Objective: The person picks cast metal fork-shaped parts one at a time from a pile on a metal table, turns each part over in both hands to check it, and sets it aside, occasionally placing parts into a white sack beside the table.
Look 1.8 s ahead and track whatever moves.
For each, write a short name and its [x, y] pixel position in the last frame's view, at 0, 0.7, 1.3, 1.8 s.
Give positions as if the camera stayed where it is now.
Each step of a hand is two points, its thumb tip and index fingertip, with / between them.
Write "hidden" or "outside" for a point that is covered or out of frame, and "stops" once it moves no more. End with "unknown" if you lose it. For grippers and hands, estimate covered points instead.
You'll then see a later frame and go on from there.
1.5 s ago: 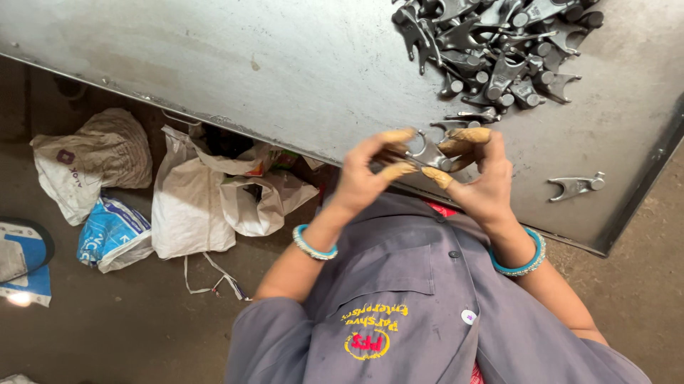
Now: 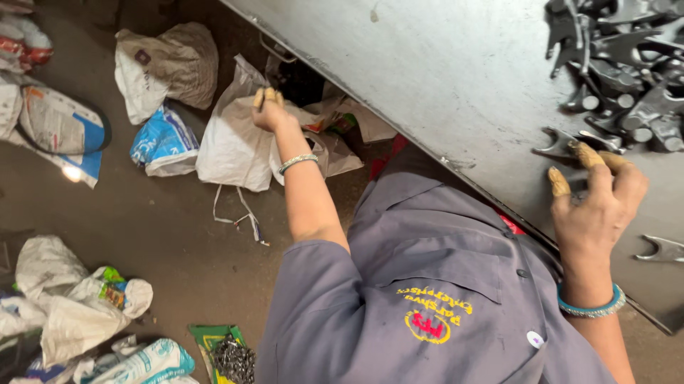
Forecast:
cast metal fork-shaped part: [564, 147] [564, 147] [575, 191] [584, 190]
left hand: [262, 81]/[255, 80] [400, 59]/[397, 48] [544, 163]/[550, 157] [544, 163]/[544, 166]
right hand: [555, 184]/[580, 165] [543, 192]/[578, 170] [562, 207]/[601, 191] [610, 198]/[580, 188]

